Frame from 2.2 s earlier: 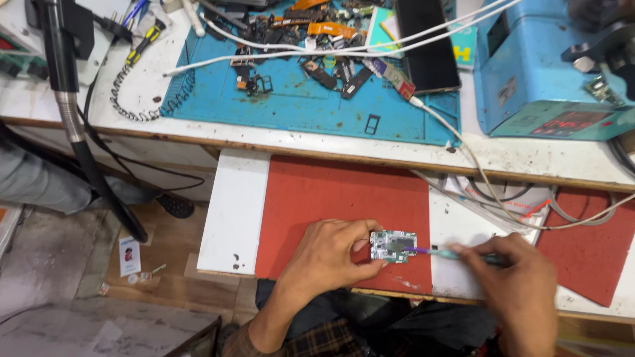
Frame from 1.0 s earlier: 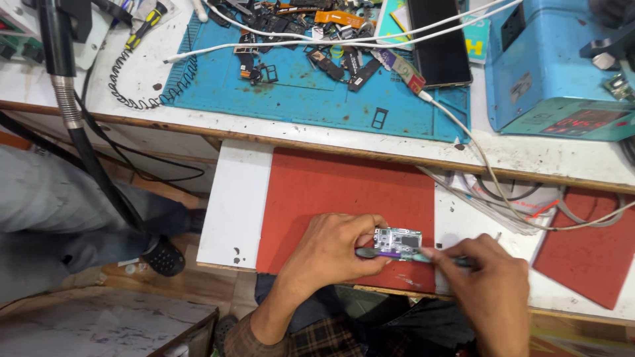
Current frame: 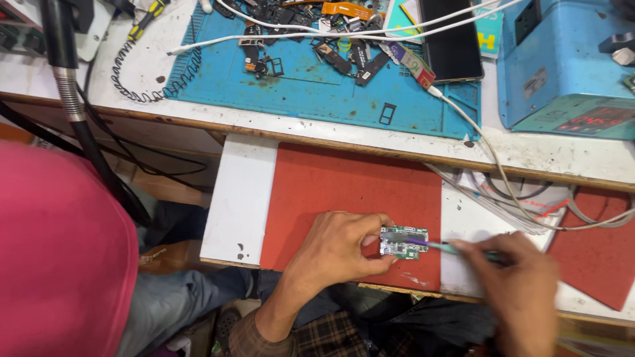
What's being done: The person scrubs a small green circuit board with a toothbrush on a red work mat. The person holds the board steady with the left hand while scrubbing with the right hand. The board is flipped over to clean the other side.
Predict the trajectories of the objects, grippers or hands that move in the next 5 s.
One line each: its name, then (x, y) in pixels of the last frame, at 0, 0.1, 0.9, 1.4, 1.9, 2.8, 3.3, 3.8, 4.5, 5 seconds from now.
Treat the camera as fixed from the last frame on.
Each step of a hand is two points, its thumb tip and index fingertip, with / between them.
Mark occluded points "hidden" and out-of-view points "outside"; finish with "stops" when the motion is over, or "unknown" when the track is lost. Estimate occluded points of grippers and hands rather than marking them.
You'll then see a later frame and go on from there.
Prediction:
teal and purple toothbrush: (444, 247) (436, 251) (443, 250) (431, 252) (432, 258) (448, 250) (459, 253) (456, 255) (434, 258) (460, 254)
left hand: (390, 257)/(390, 229) (392, 258)/(390, 230) (389, 256)/(389, 229) (390, 256)/(388, 231) (386, 260)/(388, 232) (388, 256)/(386, 228) (389, 256)/(389, 226) (386, 258)/(384, 230) (386, 260)/(382, 228) (390, 259)/(366, 236)
right hand: (458, 245)/(476, 249) (453, 249)/(470, 249) (458, 246)/(477, 248) (452, 249)/(469, 250) (452, 257)/(469, 258) (459, 244)/(475, 246) (473, 246)/(492, 245) (466, 248)/(481, 248) (451, 256)/(465, 252) (477, 248)/(494, 251)

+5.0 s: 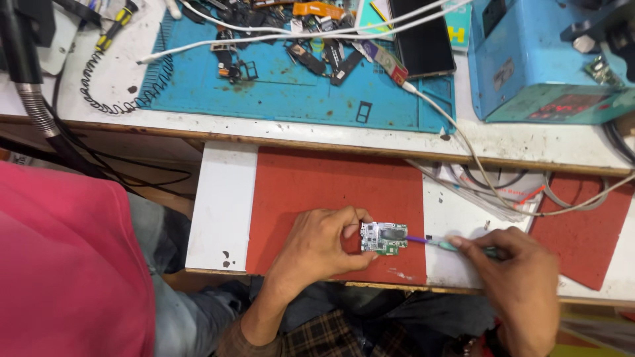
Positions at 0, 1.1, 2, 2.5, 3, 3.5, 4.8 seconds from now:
teal and purple toothbrush: (440, 244) (438, 242) (425, 243) (434, 238) (434, 241) (435, 245) (427, 240)
left hand: (372, 254)/(348, 233) (369, 255)/(365, 225) (368, 256)/(364, 227) (369, 256)/(365, 226) (370, 258)/(365, 226) (367, 256)/(364, 225) (361, 253)/(353, 226)
right hand: (456, 237)/(472, 239) (450, 235)/(465, 234) (436, 236)/(454, 237) (446, 227)/(468, 238) (447, 231)/(465, 236) (450, 236)/(470, 241) (436, 232)/(460, 237)

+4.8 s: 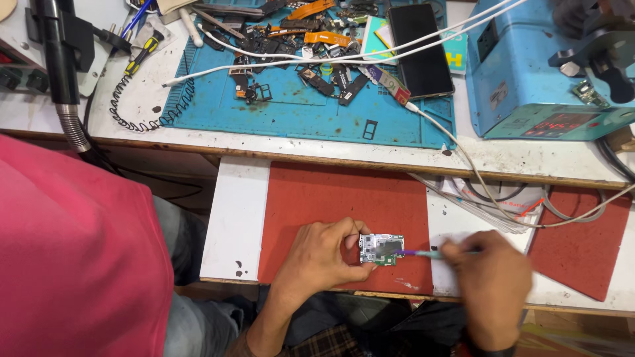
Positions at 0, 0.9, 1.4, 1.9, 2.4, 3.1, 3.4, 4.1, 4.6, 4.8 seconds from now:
teal and purple toothbrush: (435, 254) (425, 262) (435, 254) (446, 248) (437, 255) (426, 260) (428, 260) (436, 257) (442, 253) (431, 260)
left hand: (370, 265)/(362, 239) (372, 266)/(350, 247) (370, 266)/(360, 242) (369, 266)/(363, 239) (368, 266)/(362, 242) (372, 266)/(367, 240) (373, 266)/(353, 247) (370, 265)/(347, 252) (371, 264)/(364, 240) (373, 266)/(366, 241)
right hand: (444, 245)/(467, 251) (441, 249)/(458, 249) (453, 236)/(464, 243) (465, 234)/(486, 241) (449, 240)/(468, 249) (442, 245)/(460, 250) (443, 245)/(464, 251) (446, 242)/(466, 247) (455, 237)/(474, 246) (445, 244)/(465, 249)

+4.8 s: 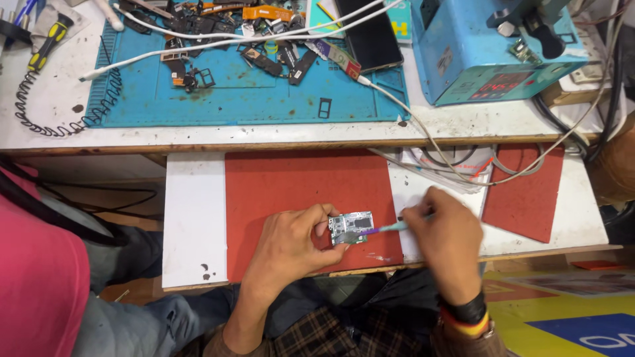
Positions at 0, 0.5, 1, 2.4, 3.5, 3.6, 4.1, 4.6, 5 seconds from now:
teal and purple toothbrush: (395, 227) (407, 219) (394, 220) (397, 224) (404, 230) (417, 219) (397, 223) (405, 222) (392, 228)
right hand: (406, 210)/(424, 212) (418, 201)/(436, 208) (407, 204)/(423, 209) (409, 208)/(426, 214) (417, 214)/(437, 218) (435, 204)/(453, 213) (409, 209)/(430, 215) (414, 206)/(435, 214) (404, 211)/(423, 218)

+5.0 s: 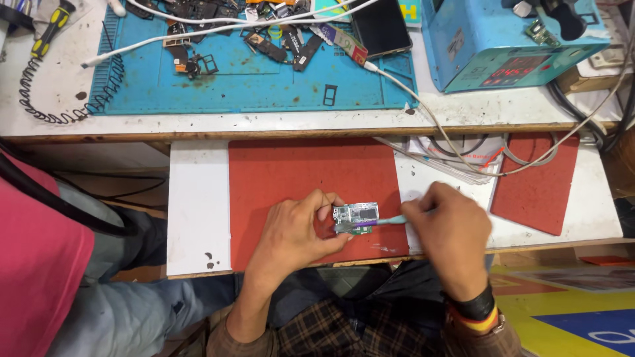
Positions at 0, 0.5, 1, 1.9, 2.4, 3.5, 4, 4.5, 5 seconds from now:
teal and purple toothbrush: (395, 220) (397, 214) (410, 217) (408, 212) (406, 221) (396, 214) (401, 223) (404, 222) (411, 217)
right hand: (408, 203)/(427, 210) (411, 198)/(428, 205) (420, 202)/(442, 211) (417, 198)/(437, 205) (421, 204)/(440, 210) (407, 199)/(425, 203) (418, 206)/(439, 216) (416, 205)/(436, 212) (422, 204)/(443, 214)

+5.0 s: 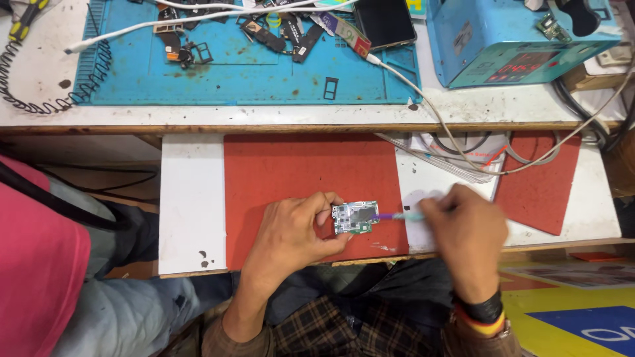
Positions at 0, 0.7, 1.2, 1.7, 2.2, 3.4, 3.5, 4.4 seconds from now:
teal and purple toothbrush: (412, 215) (401, 212) (396, 224) (408, 219) (413, 213) (410, 217) (405, 219) (391, 224)
right hand: (423, 202)/(444, 212) (416, 199)/(435, 211) (414, 208)/(433, 217) (422, 202)/(440, 215) (427, 197)/(448, 209) (421, 203)/(440, 214) (417, 204)/(435, 209) (405, 208)/(425, 215)

